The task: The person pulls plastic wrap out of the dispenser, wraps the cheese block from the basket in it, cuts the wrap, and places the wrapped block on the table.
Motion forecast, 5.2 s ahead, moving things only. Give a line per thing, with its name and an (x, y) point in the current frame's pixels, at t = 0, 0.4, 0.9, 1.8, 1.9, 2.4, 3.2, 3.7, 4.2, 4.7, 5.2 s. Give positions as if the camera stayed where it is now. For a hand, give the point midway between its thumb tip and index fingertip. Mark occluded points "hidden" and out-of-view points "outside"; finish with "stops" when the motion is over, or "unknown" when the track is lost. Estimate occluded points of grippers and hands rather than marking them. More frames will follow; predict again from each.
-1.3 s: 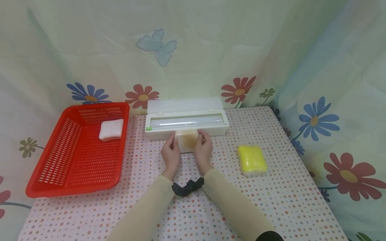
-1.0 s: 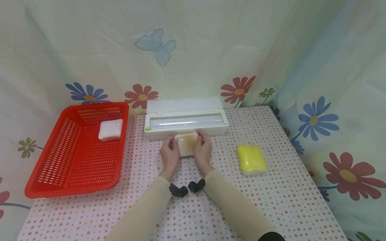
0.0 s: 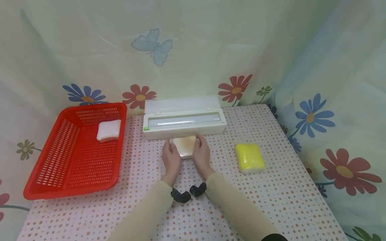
plastic-wrapped tan and white cheese block: (185, 147) (185, 147) (185, 148) (189, 157) (189, 157) (188, 157) (187, 150) (190, 148) (190, 159) stops
left hand: (179, 141) (182, 143) (181, 146) (195, 144) (196, 145) (189, 157) (187, 143) (188, 142) (190, 152) (178, 150) (125, 167)
right hand: (206, 136) (206, 139) (208, 137) (212, 164) (212, 160) (204, 157) (204, 145) (209, 145) (208, 153) (205, 150) (190, 166)

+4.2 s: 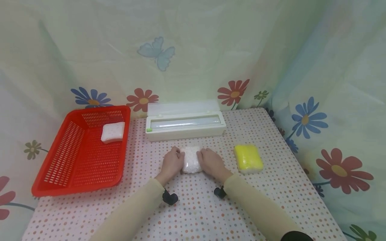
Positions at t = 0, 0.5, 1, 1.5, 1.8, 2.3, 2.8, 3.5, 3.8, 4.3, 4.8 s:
plastic-wrapped tan and white cheese block: (191, 159) (193, 160) (191, 160) (192, 160) (192, 160) (202, 153) (252, 139) (273, 156) (272, 158) (273, 159) (276, 157)
left hand: (191, 152) (180, 150) (128, 166) (127, 184) stops
right hand: (208, 154) (205, 150) (191, 166) (193, 165) (193, 164) (206, 157) (256, 144) (278, 158) (276, 161) (276, 161) (279, 154)

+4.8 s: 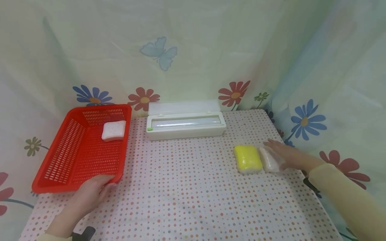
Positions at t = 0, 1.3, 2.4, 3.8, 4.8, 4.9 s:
left hand: (126, 184) (163, 133) (165, 128) (164, 118) (161, 113) (160, 112)
right hand: (278, 155) (223, 116) (221, 119) (226, 111) (233, 110) (234, 110)

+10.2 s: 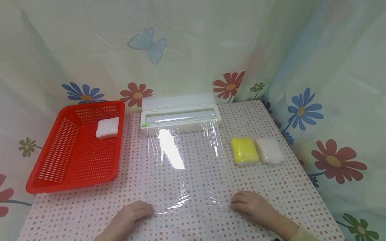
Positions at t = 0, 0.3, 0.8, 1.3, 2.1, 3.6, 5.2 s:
left hand: (163, 218) (163, 219) (163, 218) (163, 216) (164, 215) (108, 125) (125, 128)

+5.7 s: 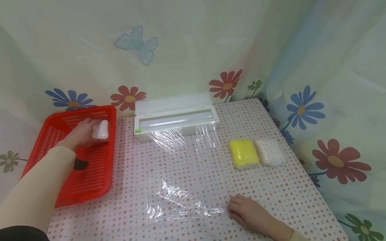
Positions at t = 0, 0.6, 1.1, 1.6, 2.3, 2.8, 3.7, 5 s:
white cheese block: (98, 130) (80, 122) (104, 114) (156, 132) (189, 169) (193, 178) (192, 179) (190, 180)
left hand: (113, 132) (94, 124) (117, 116) (165, 134) (198, 169) (205, 178) (205, 181) (162, 215)

